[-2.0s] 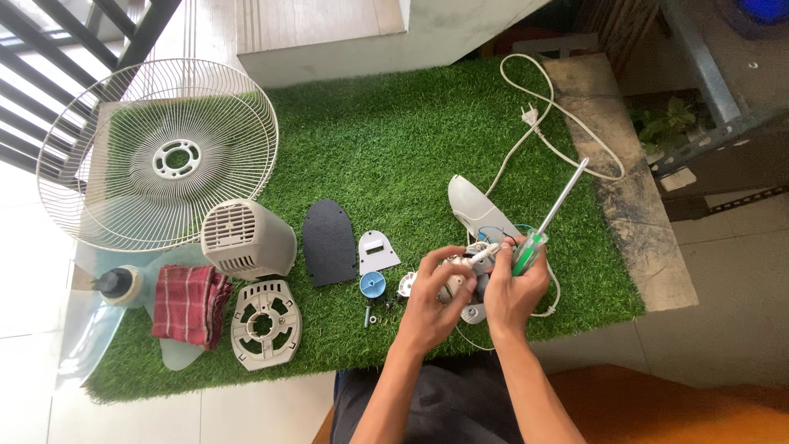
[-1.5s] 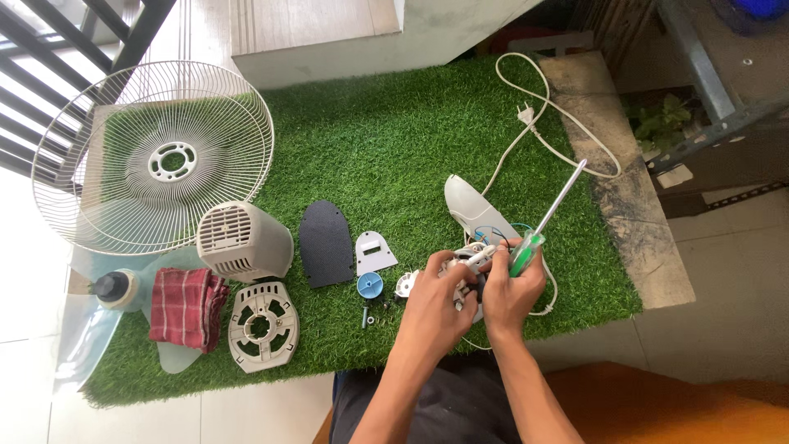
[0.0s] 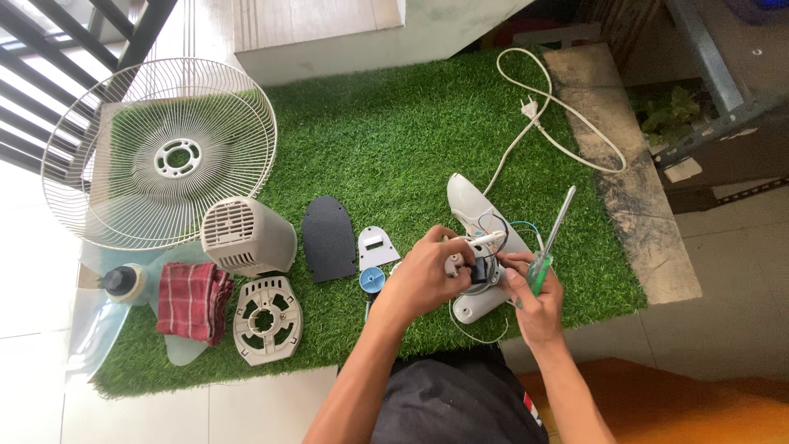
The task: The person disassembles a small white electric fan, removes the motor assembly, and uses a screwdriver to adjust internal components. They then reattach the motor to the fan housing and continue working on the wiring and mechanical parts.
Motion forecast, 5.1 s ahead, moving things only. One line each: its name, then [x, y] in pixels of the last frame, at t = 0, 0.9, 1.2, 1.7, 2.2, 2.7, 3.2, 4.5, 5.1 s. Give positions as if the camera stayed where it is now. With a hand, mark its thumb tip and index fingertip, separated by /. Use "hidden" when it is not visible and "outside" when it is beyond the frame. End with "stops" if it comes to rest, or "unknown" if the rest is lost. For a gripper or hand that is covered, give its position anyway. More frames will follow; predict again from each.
green-handled screwdriver: [546, 250] [538, 271] [506, 272] [496, 264] [487, 261] [502, 256] [421, 267] [398, 229] [398, 229]
fan motor assembly: [475, 261] [468, 273] [468, 276] [465, 278] [463, 279] [461, 281] [431, 292] [461, 290] [452, 288]
left hand: [464, 278]/[468, 261] [460, 302]/[461, 281] [458, 305]/[460, 283] [460, 306]/[462, 283] [458, 309]/[461, 284] [451, 313]/[455, 283] [460, 317]/[449, 280] [456, 322]/[460, 290] [318, 337]/[310, 334]
right hand: [511, 273]/[509, 255] [505, 287]/[508, 282] [477, 298]/[481, 302] [477, 300]/[480, 301] [477, 300]/[479, 298] [478, 296]/[483, 292] [421, 295]/[423, 274] [470, 316]/[472, 278] [462, 309]/[462, 273]

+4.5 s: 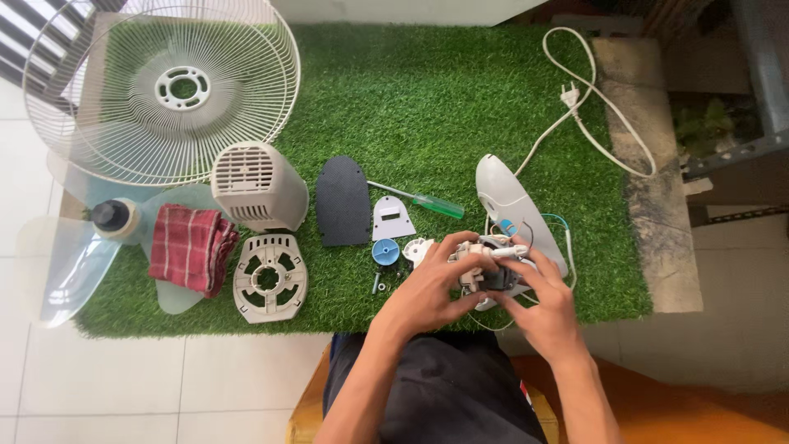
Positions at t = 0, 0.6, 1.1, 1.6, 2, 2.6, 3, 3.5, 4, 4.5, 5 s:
fan motor assembly: [488, 268] [477, 265] [479, 263] [502, 258] [500, 251] [496, 253] stops
left hand: [482, 300]/[492, 269] [324, 296]/[315, 292] [420, 275]/[417, 264] [514, 278]/[516, 264] [516, 277]/[516, 265] [495, 286]/[504, 256] [494, 286]/[501, 255] [498, 284]/[509, 247] [496, 288]/[505, 251] [491, 290]/[502, 252] [485, 289]/[499, 252]
right hand: [491, 295]/[500, 257] [484, 287]/[491, 250] [485, 286]/[495, 254] [496, 286]/[519, 238] [506, 288]/[518, 259] [506, 280]/[518, 276] [506, 275]/[518, 275] [508, 273]/[521, 276] [510, 275]/[522, 277] [504, 280]/[516, 277] [502, 287]/[510, 286]

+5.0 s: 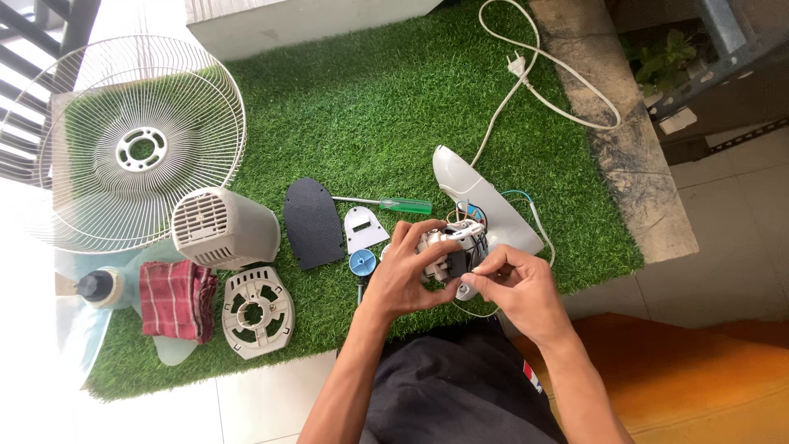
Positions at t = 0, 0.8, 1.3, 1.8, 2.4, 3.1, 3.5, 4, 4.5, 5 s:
green-handled screwdriver: [383, 202] [383, 202] [383, 202] [383, 202] [383, 202] [383, 202] [383, 202] [383, 202] [382, 201] [536, 216]
small metal screw: [466, 274] [456, 262] [450, 262] hidden hidden hidden hidden hidden hidden hidden
left hand: [453, 286]/[457, 248] [453, 286]/[456, 247] [455, 283]/[457, 246] [455, 284]/[452, 242] [461, 284]/[447, 230] [459, 284]/[460, 247] stops
right hand: [469, 281]/[477, 278] [462, 272]/[462, 257] [457, 276]/[456, 259] [459, 272]/[457, 256] [462, 269]/[460, 255] [462, 272]/[463, 256] [459, 271]/[462, 259] [407, 200]/[399, 188] [402, 207]/[398, 194] [561, 230]/[544, 205]

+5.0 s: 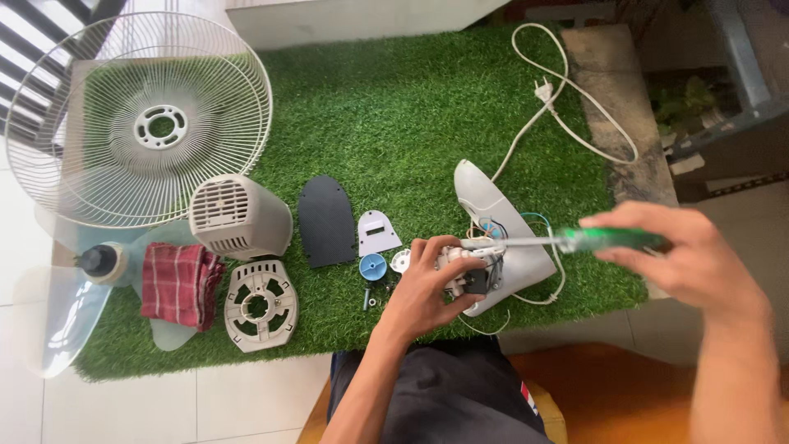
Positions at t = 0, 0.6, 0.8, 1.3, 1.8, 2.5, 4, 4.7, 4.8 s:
green-handled screwdriver: [567, 241] [565, 276] [565, 277] [566, 279] [566, 281] [565, 275] stops
left hand: [479, 301]/[482, 267] [478, 303]/[481, 266] [478, 303]/[482, 267] [479, 302]/[483, 267] [480, 303]/[483, 268] [480, 302]/[483, 268] [478, 306]/[476, 277] stops
right hand: [591, 257]/[575, 230] [599, 295]/[587, 262] [601, 296]/[590, 264] [601, 297]/[587, 266] [604, 297]/[588, 272] [607, 272]/[607, 264] [620, 274]/[616, 265] [622, 274]/[617, 264] [623, 266]/[616, 265]

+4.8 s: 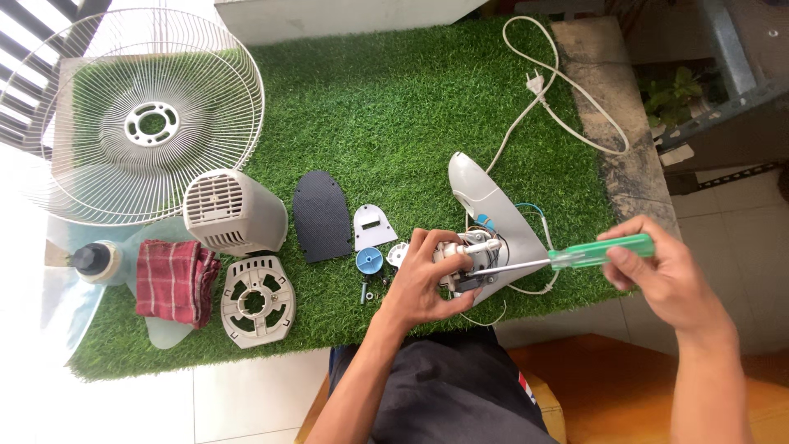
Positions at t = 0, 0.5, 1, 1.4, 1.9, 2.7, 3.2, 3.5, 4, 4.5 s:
right hand: [614, 253]/[607, 252] [615, 246]/[605, 248] [623, 251]/[607, 255] [619, 252]/[605, 257] [612, 249]/[604, 237] [610, 253]/[601, 252] [606, 265]/[600, 242] stops

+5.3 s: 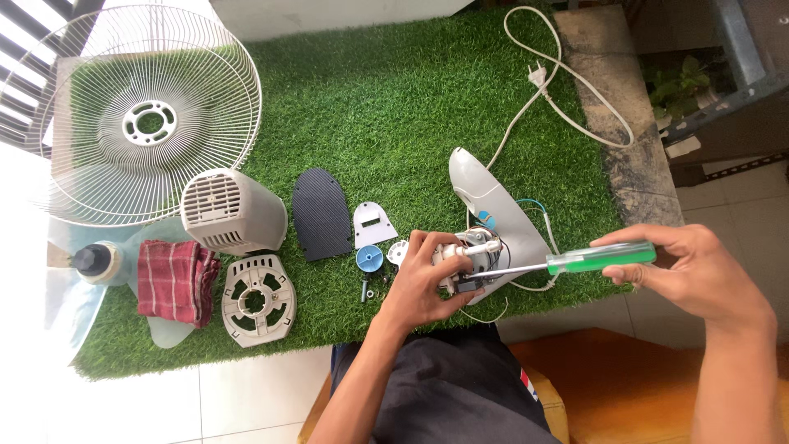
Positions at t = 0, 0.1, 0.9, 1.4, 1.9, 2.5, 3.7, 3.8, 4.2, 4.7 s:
green-handled screwdriver: [556, 264] [556, 264] [734, 178] [562, 215] [561, 215] [561, 215] [561, 215] [561, 215] [561, 215] hidden
fan motor assembly: [469, 260] [468, 260] [467, 259] [468, 259] [467, 264] [452, 276] [432, 221] [425, 214] [414, 199] [420, 181]
white fan base housing with cord: [502, 217] [502, 217] [502, 217] [502, 217] [502, 217] [502, 217] [504, 215] [505, 215] [500, 209] [540, 213]
left hand: [475, 294]/[467, 271] [474, 295]/[466, 271] [474, 293]/[466, 266] [474, 293]/[469, 262] [480, 310]/[470, 274] [451, 293]/[423, 258] [409, 221]/[410, 211] [396, 208]/[403, 210] [376, 180]/[395, 203] [396, 172]/[388, 174]
right hand: [610, 274]/[599, 246] [611, 273]/[596, 245] [761, 237]/[756, 230] [563, 241]/[577, 244] [553, 241]/[556, 232] [487, 264]/[468, 235] [505, 256]/[498, 239] [504, 254]/[504, 231] [487, 224]/[515, 193] [535, 218]/[547, 211]

